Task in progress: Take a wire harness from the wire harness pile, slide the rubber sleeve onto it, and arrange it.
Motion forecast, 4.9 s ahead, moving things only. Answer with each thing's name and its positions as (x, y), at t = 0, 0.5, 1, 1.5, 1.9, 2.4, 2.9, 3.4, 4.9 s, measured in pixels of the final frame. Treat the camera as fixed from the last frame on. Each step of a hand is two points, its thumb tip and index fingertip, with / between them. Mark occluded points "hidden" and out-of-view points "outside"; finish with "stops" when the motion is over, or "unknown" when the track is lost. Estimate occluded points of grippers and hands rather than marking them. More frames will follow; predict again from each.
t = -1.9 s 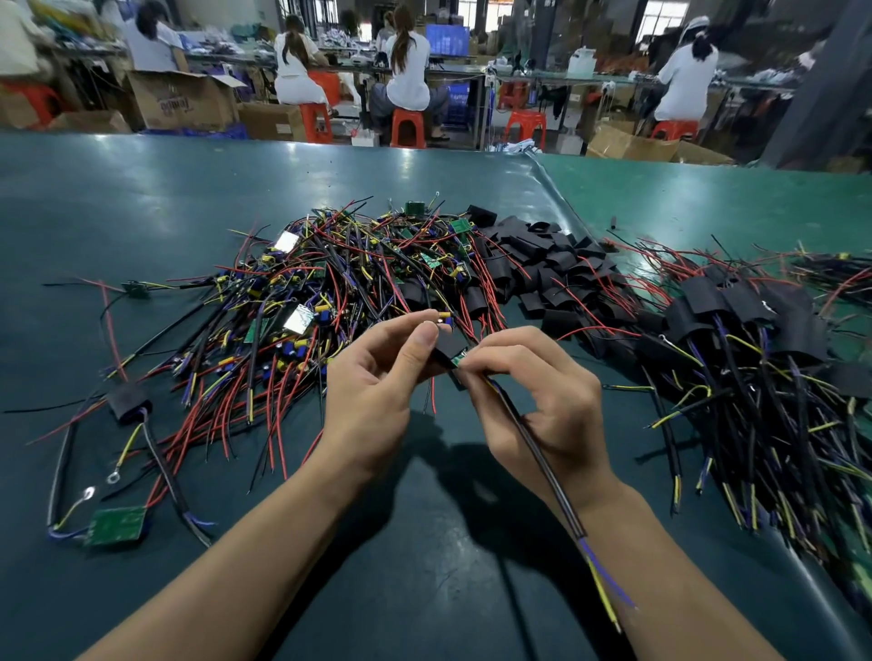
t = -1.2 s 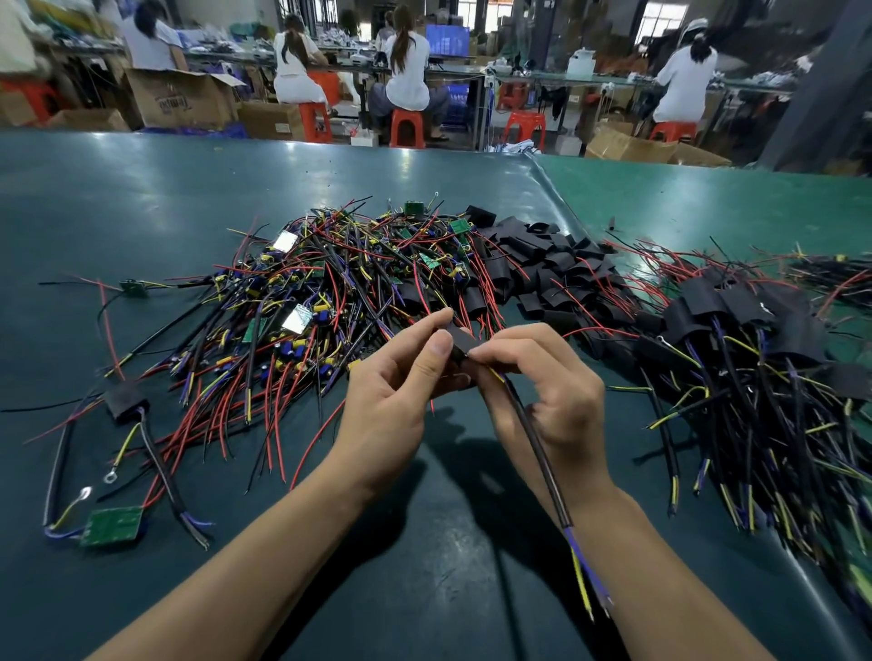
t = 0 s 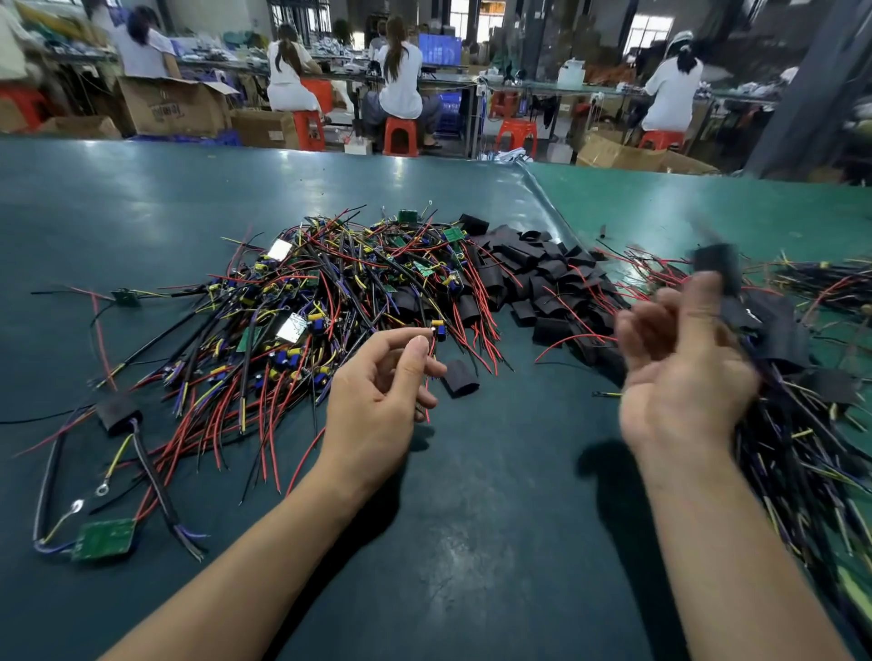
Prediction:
wire harness with circuit board: (292, 328) (292, 328) (293, 329) (310, 288) (497, 353) (578, 331) (571, 342) (563, 336) (573, 349)
black rubber sleeve: (459, 377) (459, 377) (459, 377) (459, 377) (459, 377) (463, 391) (450, 411) (454, 424) (416, 357)
left hand: (419, 341)/(432, 336) (401, 351)/(401, 347) (295, 337)/(274, 322) (313, 309)/(301, 267) (457, 373)/(469, 349) (452, 402)/(478, 370) (461, 419)/(455, 404) (484, 449)/(465, 422) (431, 369)/(418, 333)
right hand: (686, 273)/(659, 301) (577, 315)/(552, 335) (547, 341)/(527, 345) (535, 347)/(518, 346) (511, 341)/(498, 335) (590, 329)/(608, 311) (539, 340)/(546, 324) (552, 336)/(558, 322) (548, 337)/(564, 331)

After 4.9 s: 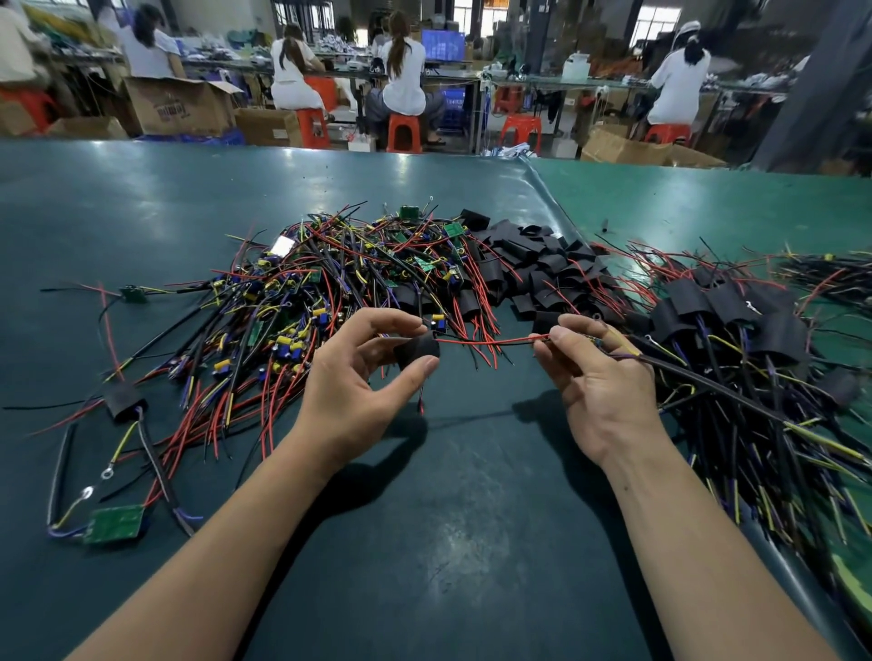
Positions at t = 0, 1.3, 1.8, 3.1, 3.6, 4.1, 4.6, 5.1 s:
wire harness with circuit board: (570, 341) (522, 351) (481, 359) (477, 369) (480, 376) (488, 378) (478, 370) (472, 351)
black rubber sleeve: (417, 350) (430, 364) (439, 371) (444, 372) (451, 379) (458, 382) (447, 374) (441, 337)
left hand: (431, 361)/(419, 326) (444, 380)/(437, 341) (451, 387)/(456, 341) (446, 381)/(460, 344) (447, 388)/(458, 349) (464, 396)/(467, 351) (460, 391)/(463, 338) (444, 354)/(437, 322)
right hand: (547, 330)/(563, 324) (516, 342)/(502, 331) (472, 369)/(478, 354) (465, 387)/(463, 355) (480, 371)/(488, 372) (484, 364)/(488, 363) (479, 358)/(483, 358) (465, 359)/(470, 344)

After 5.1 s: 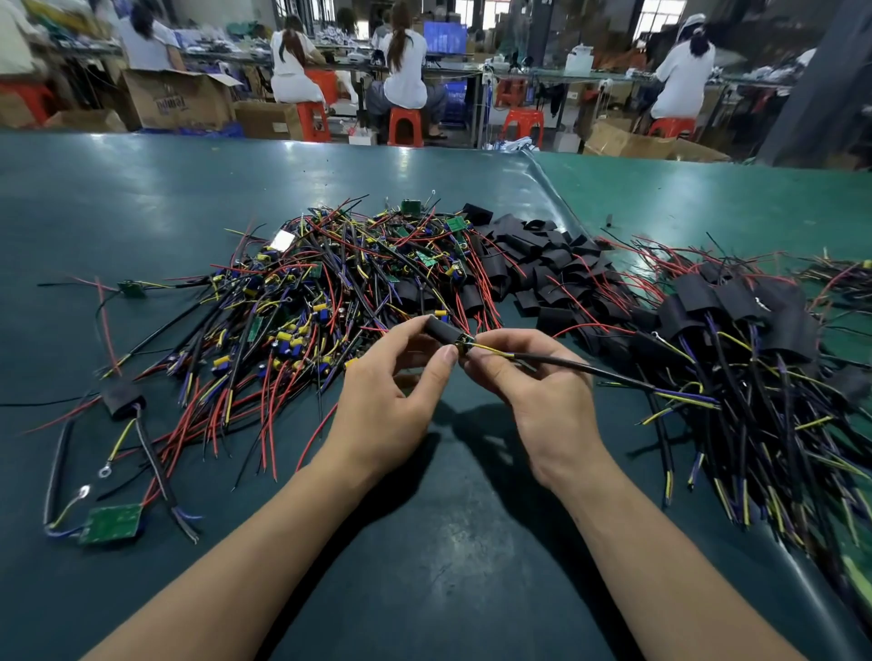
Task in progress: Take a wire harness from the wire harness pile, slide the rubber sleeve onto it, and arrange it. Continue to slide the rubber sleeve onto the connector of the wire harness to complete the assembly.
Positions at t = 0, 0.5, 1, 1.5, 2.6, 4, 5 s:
wire harness with circuit board: (477, 348) (477, 352) (487, 347) (487, 357) (478, 362) (489, 343) (542, 341)
black rubber sleeve: (444, 333) (443, 329) (450, 334) (454, 338) (442, 336) (453, 325) (505, 321)
right hand: (469, 355)/(475, 340) (458, 353)/(467, 353) (469, 348)/(476, 349) (464, 356)/(474, 355) (461, 360)/(466, 360) (468, 343)/(469, 330) (501, 324)/(495, 321)

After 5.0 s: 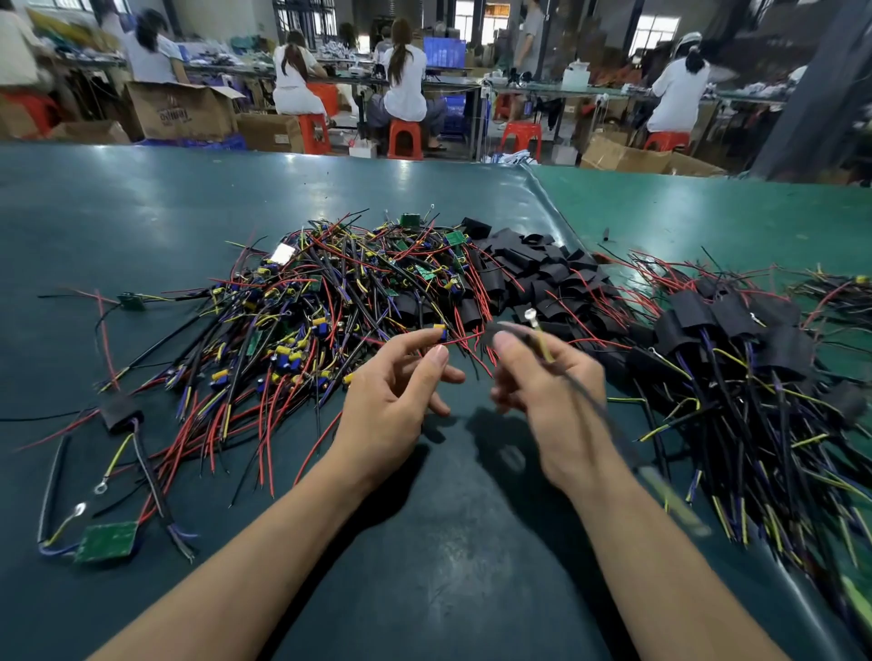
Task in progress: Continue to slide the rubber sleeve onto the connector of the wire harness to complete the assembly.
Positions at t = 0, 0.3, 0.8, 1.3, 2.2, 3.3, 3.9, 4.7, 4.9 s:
wire harness with circuit board: (538, 357) (759, 359) hidden hidden hidden hidden hidden hidden hidden
black rubber sleeve: (501, 337) (759, 324) hidden hidden hidden hidden hidden hidden hidden
wire harness with circuit board: (350, 377) (350, 377) (350, 377) (350, 377) (350, 367) (571, 355) (579, 338) (579, 341) (582, 348)
black rubber sleeve: (406, 307) (406, 307) (406, 307) (406, 307) (406, 307) (406, 307) (406, 307) (441, 323) (420, 419)
left hand: (441, 352)/(450, 339) (441, 356)/(448, 349) (367, 357)/(338, 343) (329, 342)/(301, 341) (357, 344)/(349, 355) (417, 361)/(410, 371) (409, 336)/(400, 337) (474, 333)/(443, 312) (457, 423)/(411, 397)
right hand: (498, 339)/(492, 337) (653, 300)/(643, 304) (532, 348)/(520, 355) (510, 353)/(499, 362) (507, 358)/(496, 366) (601, 308)/(558, 347) (573, 320)/(570, 334) (584, 319)/(582, 323) (544, 332)/(564, 326)

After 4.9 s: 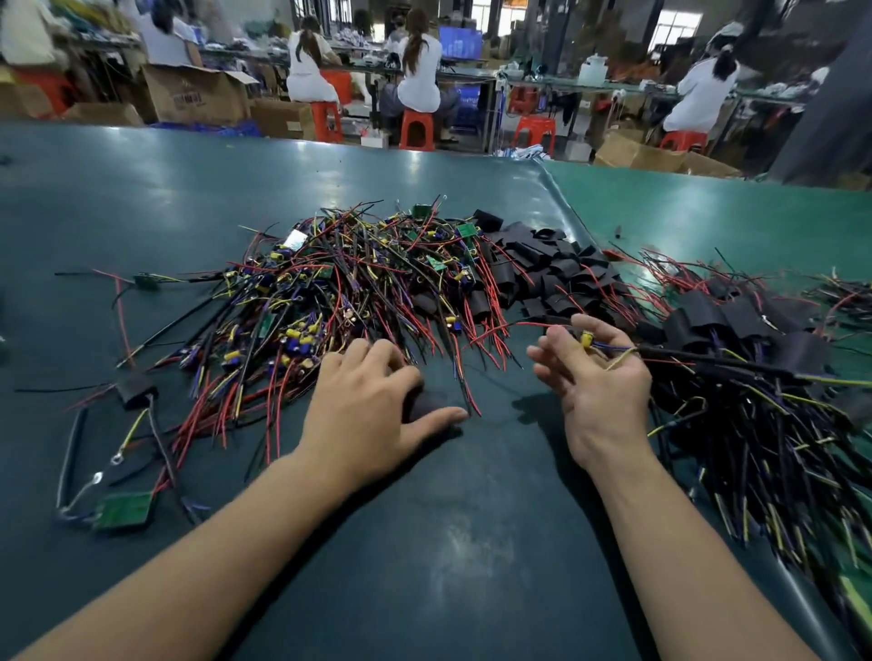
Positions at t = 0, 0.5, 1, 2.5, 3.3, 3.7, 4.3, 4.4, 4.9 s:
wire harness with circuit board: (591, 342) (577, 350) (577, 345) (566, 354) (516, 356) (561, 349) (544, 356) (537, 355) (519, 381)
black rubber sleeve: (428, 406) (403, 405) (421, 362) (398, 339) (431, 366) (431, 366) (456, 380) stops
left hand: (464, 412)/(418, 386) (432, 417)/(431, 395) (434, 375)/(435, 322) (414, 350)/(372, 272) (442, 384)/(442, 313) (442, 385)/(449, 318) (466, 399)/(477, 333) (458, 392)/(465, 327) (463, 398)/(473, 337)
right hand: (553, 326)/(573, 320) (541, 347)/(554, 340) (538, 346)/(543, 329) (521, 354)/(523, 343) (520, 341)/(497, 337) (512, 344)/(523, 344) (491, 351)/(516, 337) (491, 349)/(508, 341) (500, 341)/(487, 361)

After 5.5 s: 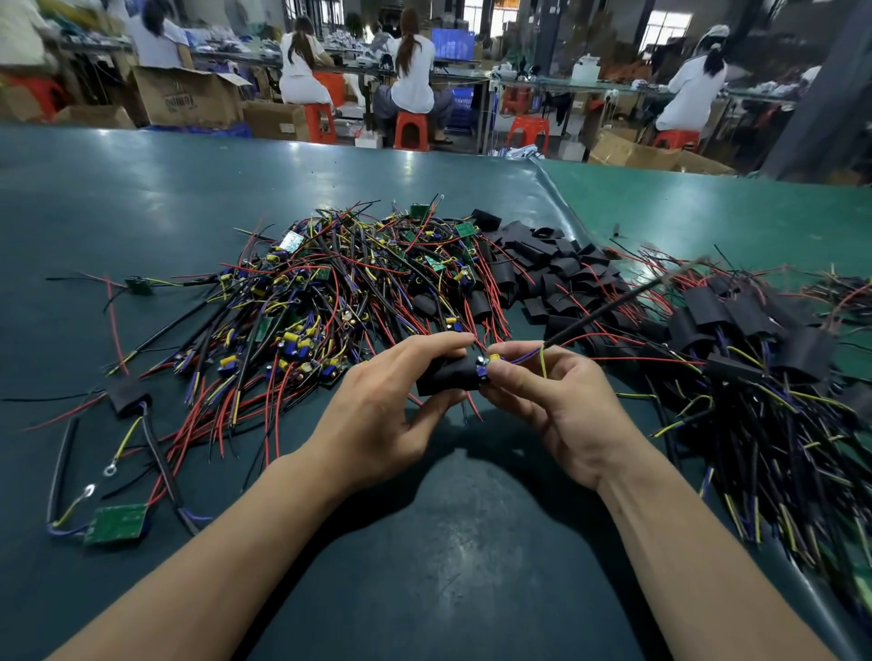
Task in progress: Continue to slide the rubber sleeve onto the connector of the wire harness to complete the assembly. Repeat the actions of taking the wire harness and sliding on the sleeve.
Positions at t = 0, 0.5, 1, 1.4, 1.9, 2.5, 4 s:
wire harness with circuit board: (493, 364) (491, 371) (494, 364) (492, 374) (724, 345) hidden hidden
black rubber sleeve: (451, 372) (447, 376) (452, 373) (452, 377) (703, 301) hidden hidden
wire harness with circuit board: hidden hidden hidden hidden hidden (334, 323) (584, 324)
left hand: (460, 390)/(469, 332) (455, 392)/(467, 331) (462, 392)/(469, 332) (472, 393)/(476, 333) (431, 360)/(430, 311) (368, 354)/(354, 319) (440, 337)/(434, 329)
right hand: (493, 372)/(490, 353) (476, 384)/(480, 368) (478, 368)/(492, 357) (468, 376)/(465, 382) (642, 297)/(622, 310) (512, 340)/(495, 365) (597, 317)/(601, 318)

